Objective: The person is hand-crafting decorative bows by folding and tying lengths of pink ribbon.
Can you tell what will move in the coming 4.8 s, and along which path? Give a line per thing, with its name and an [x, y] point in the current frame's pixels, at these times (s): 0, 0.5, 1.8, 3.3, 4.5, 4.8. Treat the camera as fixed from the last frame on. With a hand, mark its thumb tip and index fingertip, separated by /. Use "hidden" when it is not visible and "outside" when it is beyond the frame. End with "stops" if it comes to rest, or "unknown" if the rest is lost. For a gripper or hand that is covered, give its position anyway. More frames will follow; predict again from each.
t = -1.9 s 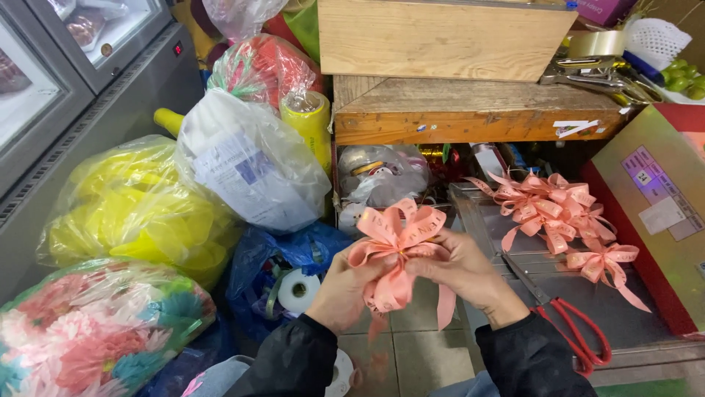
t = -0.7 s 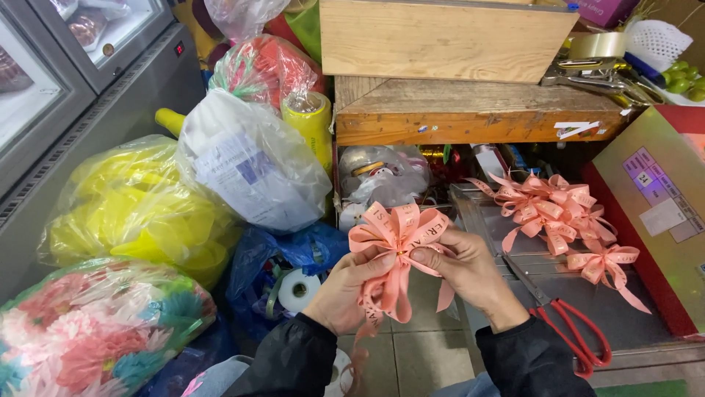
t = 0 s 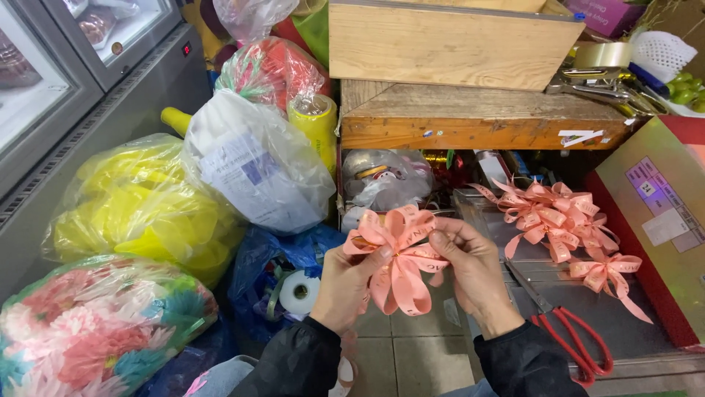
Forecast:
pink ribbon bow: [397, 254] [412, 255] [402, 238] [392, 259] [407, 253] [405, 255]
left hand: [389, 250]/[390, 257] [400, 254]/[399, 254] [388, 252]/[391, 235] [411, 265]/[387, 274] [398, 258]/[389, 256] [401, 266]/[390, 253]
right hand: [434, 238]/[434, 227] [425, 240]/[423, 239] [415, 261]/[410, 239] [427, 243]/[419, 243] [412, 242]/[423, 245] [410, 242]/[418, 243]

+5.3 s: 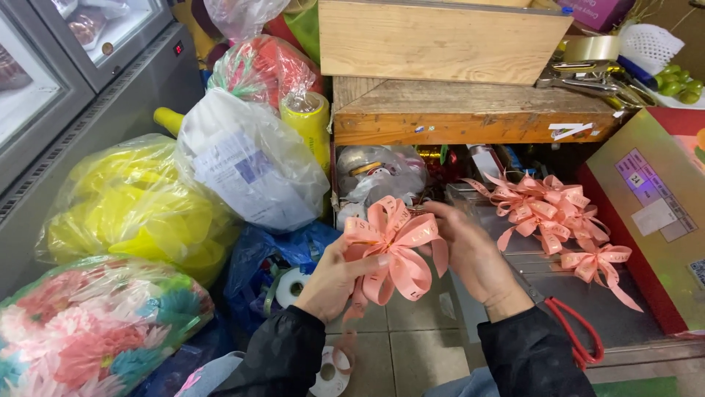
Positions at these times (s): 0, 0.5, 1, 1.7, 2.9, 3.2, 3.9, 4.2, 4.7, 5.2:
pink ribbon bow: [389, 247] [447, 231] [375, 280] [355, 260] [343, 238] [333, 228] [334, 227] [316, 226] [314, 216] [323, 221]
red-handled scissors: [553, 311] [553, 311] [553, 311] [562, 317] [376, 301] [378, 300] [383, 302] [397, 292] [367, 297] [363, 281]
left hand: [393, 265]/[384, 248] [392, 262]/[400, 251] [375, 255]/[379, 245] [364, 248]/[366, 216] [355, 256]/[356, 201] [356, 257]/[356, 201] [356, 259]/[355, 200] [332, 230]/[314, 182] [346, 239]/[314, 182] [357, 244]/[320, 186]
right hand: [449, 211]/[425, 200] [469, 211]/[470, 209] [532, 248]/[531, 240] [568, 342]/[576, 332] [403, 301]/[399, 320] [404, 301]/[404, 318] [403, 306]/[411, 323] [426, 295]/[401, 298] [399, 290]/[359, 310] [389, 277]/[358, 307]

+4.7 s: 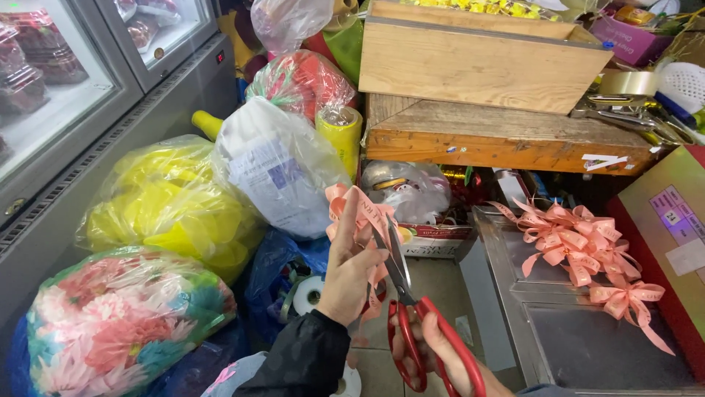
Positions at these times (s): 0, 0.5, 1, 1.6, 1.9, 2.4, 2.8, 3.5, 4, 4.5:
pink ribbon bow: [361, 223] [371, 229] [374, 232] [377, 232] [361, 225] [378, 249] [407, 262] [618, 264] [642, 286] [642, 286]
red-handled scissors: [410, 307] [407, 291] [409, 296] [407, 298] [410, 316] [586, 351] [596, 386] [610, 378] stops
length of pink printed ribbon: hidden hidden hidden hidden hidden hidden [363, 352] [363, 352] [363, 352] [348, 326]
left hand: [384, 249]/[355, 191] [394, 255]/[361, 195] [395, 257]/[361, 198] [394, 257]/[360, 196] [376, 241]/[346, 193] [383, 241]/[356, 205] [393, 249]/[395, 213] [392, 248]/[395, 235] [328, 227]/[330, 217] [324, 223]/[328, 215]
right hand: [431, 304]/[386, 321] [422, 290]/[387, 318] [419, 292]/[412, 354] [420, 293]/[388, 333] [435, 310]/[394, 325] [578, 352]/[609, 348] [570, 348]/[588, 330] [616, 292]/[634, 246] [399, 323]/[397, 318] [344, 357]/[343, 351]

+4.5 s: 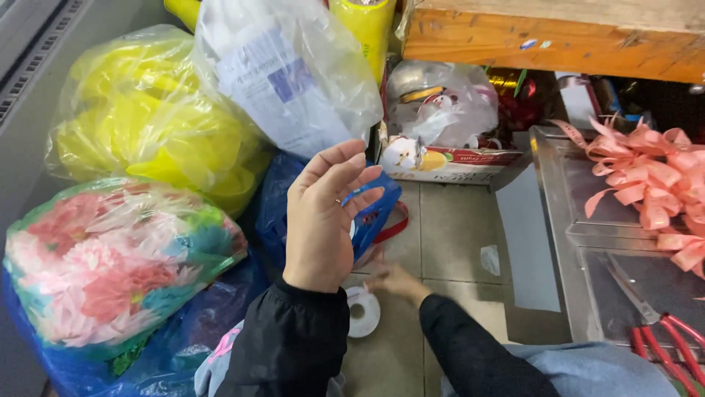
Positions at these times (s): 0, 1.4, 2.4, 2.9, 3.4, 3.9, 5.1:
length of pink printed ribbon: [374, 262] [501, 243] [479, 239] [517, 254] [592, 258] [503, 240] [491, 229]
left hand: [360, 158]/[362, 144] [464, 202]/[467, 195] [467, 206]/[475, 216] [480, 222]/[480, 231] [473, 240]/[470, 214] [468, 232]/[461, 234] [458, 225]/[466, 199]
right hand: [367, 287]/[366, 280] [583, 266]/[586, 264] [529, 182]/[525, 189] [538, 182]/[520, 185] [625, 210]/[603, 216] [620, 197]/[593, 202] [494, 229]/[490, 236]

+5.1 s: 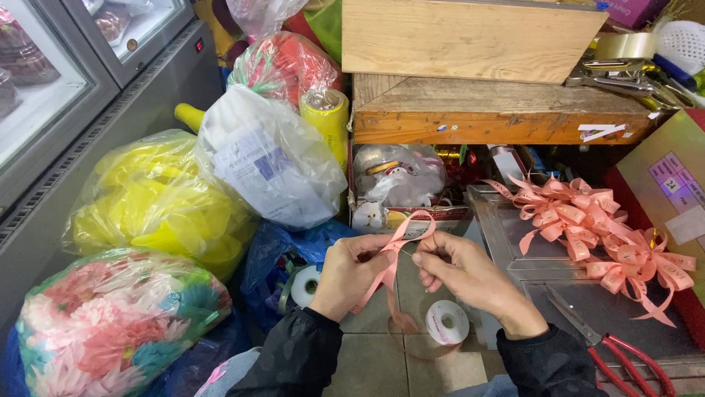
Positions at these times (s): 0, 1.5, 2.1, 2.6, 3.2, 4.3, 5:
length of pink printed ribbon: [394, 249] [393, 244] [394, 239] [393, 243] [395, 241] [399, 241] [409, 247]
left hand: [391, 258]/[396, 239] [385, 241]/[388, 230] [391, 239]/[394, 226] [388, 245]/[388, 221] [387, 243]/[375, 210] [390, 244]/[379, 211] [401, 246]/[382, 216]
right hand: [418, 259]/[418, 266] [414, 255]/[411, 258] [411, 247]/[408, 254] [414, 250]/[412, 256] [419, 242]/[415, 250] [415, 239]/[409, 248] [407, 242]/[397, 238]

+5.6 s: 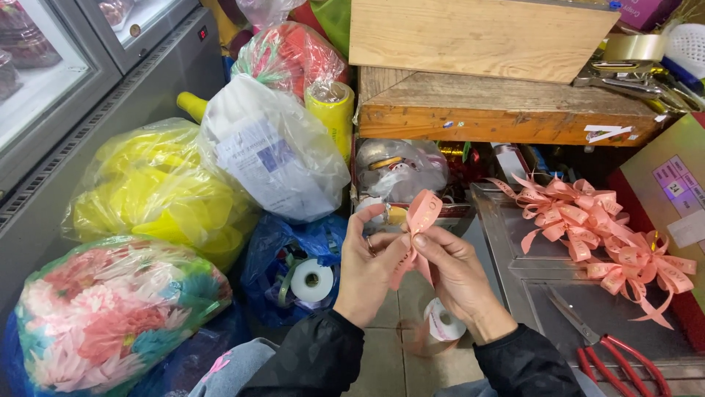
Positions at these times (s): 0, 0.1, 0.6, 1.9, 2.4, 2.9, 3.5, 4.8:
length of pink printed ribbon: [416, 236] [416, 236] [444, 232] [432, 313] [395, 265] [424, 257] [425, 254] [429, 254]
left hand: [407, 240]/[383, 209] [408, 240]/[383, 210] [432, 247]/[434, 246] [413, 253]/[417, 304] [381, 218]/[394, 218] [404, 247]/[396, 230] [414, 262]/[407, 224] [413, 264]/[421, 234]
right hand: [417, 238]/[411, 228] [420, 235]/[414, 227] [451, 224]/[453, 220] [403, 376]/[405, 369] [411, 296]/[399, 283] [430, 245]/[425, 239] [435, 243]/[425, 238] [422, 251]/[420, 247]

